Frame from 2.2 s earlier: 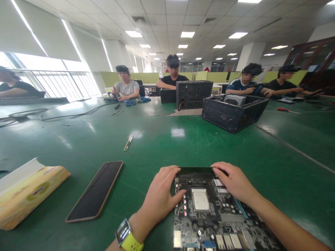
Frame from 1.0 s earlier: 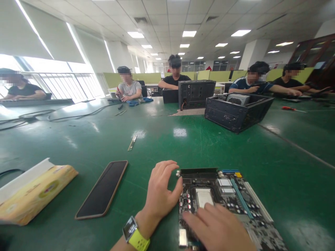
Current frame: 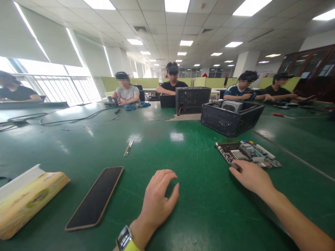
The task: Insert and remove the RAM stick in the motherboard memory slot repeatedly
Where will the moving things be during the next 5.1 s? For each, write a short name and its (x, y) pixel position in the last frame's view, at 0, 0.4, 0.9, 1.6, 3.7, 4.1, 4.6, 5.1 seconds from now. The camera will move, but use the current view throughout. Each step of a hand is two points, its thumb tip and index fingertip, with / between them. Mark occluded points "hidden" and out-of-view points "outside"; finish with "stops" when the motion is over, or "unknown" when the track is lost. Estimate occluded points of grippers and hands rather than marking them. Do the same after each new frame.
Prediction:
black computer motherboard: (247, 155) (220, 213) (218, 214) (219, 215) (224, 202) (249, 151) (228, 210) (228, 214)
dark green RAM stick: (229, 144) (229, 144) (197, 178) (198, 175) (199, 172) (199, 172) (199, 172) (202, 178)
left hand: (175, 186)/(178, 182) (182, 195)/(183, 178) (183, 198)/(185, 181) (183, 197)/(186, 174) (180, 192)/(176, 170) (180, 190)/(177, 171) (183, 194)/(182, 178) (187, 204)/(187, 179)
right hand: (231, 168)/(231, 167) (216, 193)/(204, 183) (212, 180)/(208, 180) (214, 176)/(207, 175) (191, 227)/(197, 227) (244, 164)/(245, 164) (218, 187)/(209, 180) (216, 178)/(212, 178)

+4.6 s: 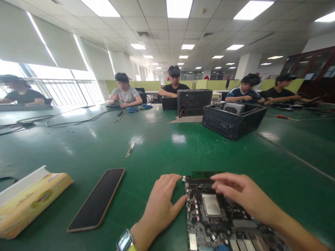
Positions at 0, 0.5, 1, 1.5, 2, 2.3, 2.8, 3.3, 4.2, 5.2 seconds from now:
black computer motherboard: (230, 215) (230, 219) (230, 226) (230, 227) (230, 227) (230, 227) (230, 227) (231, 228) (237, 201) (227, 213)
dark green RAM stick: (207, 175) (203, 180) (201, 183) (201, 183) (201, 184) (200, 184) (201, 184) (201, 184) (211, 169) (202, 174)
left hand: (184, 197)/(183, 181) (188, 208)/(188, 182) (192, 216)/(191, 187) (193, 217)/(192, 188) (193, 218)/(192, 189) (193, 218)/(192, 189) (193, 216)/(192, 190) (193, 216)/(192, 191) (175, 187)/(176, 185) (186, 205)/(185, 176)
right hand: (220, 190)/(210, 183) (218, 181)/(214, 181) (216, 184)/(211, 183) (216, 183)/(211, 183) (215, 183)/(210, 183) (215, 184)/(210, 182) (216, 183)/(209, 182) (216, 185)/(208, 182) (203, 215)/(201, 215) (219, 175)/(215, 167)

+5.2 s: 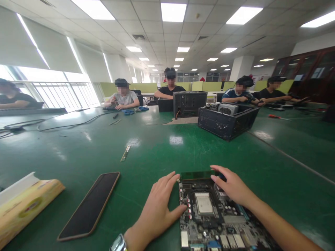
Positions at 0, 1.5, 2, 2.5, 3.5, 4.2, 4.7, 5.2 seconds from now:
black computer motherboard: (222, 212) (223, 229) (223, 229) (223, 230) (223, 230) (224, 231) (219, 224) (230, 194)
dark green RAM stick: (198, 175) (194, 188) stops
left hand: (182, 206)/(181, 178) (180, 201)/(182, 196) (180, 201)/(181, 199) stops
right hand: (214, 176)/(211, 167) (211, 185)/(206, 185) (211, 185)/(206, 185) (211, 185)/(206, 185) (212, 185)/(205, 185) (213, 187)/(206, 187) (200, 223)/(196, 218) (205, 211)/(206, 217)

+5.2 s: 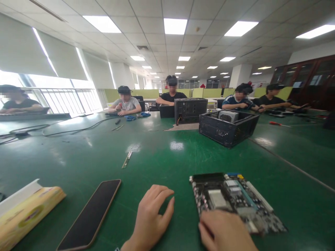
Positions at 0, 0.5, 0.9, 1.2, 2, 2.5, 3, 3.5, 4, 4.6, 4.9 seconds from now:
black computer motherboard: (232, 204) (236, 190) (220, 221) (221, 233) (221, 238) stops
dark green RAM stick: (208, 176) (208, 176) (201, 180) (196, 192) (195, 192) stops
left hand: (172, 200)/(175, 196) (177, 204)/(180, 202) (184, 217)/(183, 185) (185, 222)/(183, 194) (184, 216)/(183, 197) stops
right hand: (207, 222)/(208, 229) (213, 210)/(210, 209) (216, 182)/(213, 175) (213, 191)/(209, 192) (212, 192)/(207, 192) (211, 192)/(206, 191) (211, 193)/(206, 193) (211, 193)/(207, 193) (212, 193)/(207, 194) (212, 193)/(206, 192) (212, 194)/(205, 192)

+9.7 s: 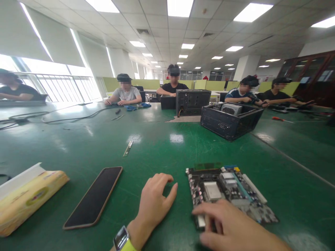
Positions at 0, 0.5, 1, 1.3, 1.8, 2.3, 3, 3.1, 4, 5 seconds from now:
black computer motherboard: (227, 197) (216, 222) (217, 223) stops
dark green RAM stick: (208, 167) (194, 181) stops
left hand: (175, 185)/(173, 183) (179, 196)/(179, 175) (177, 194)/(180, 187) stops
right hand: (209, 220)/(201, 211) (212, 181)/(208, 180) (212, 180)/(207, 181) stops

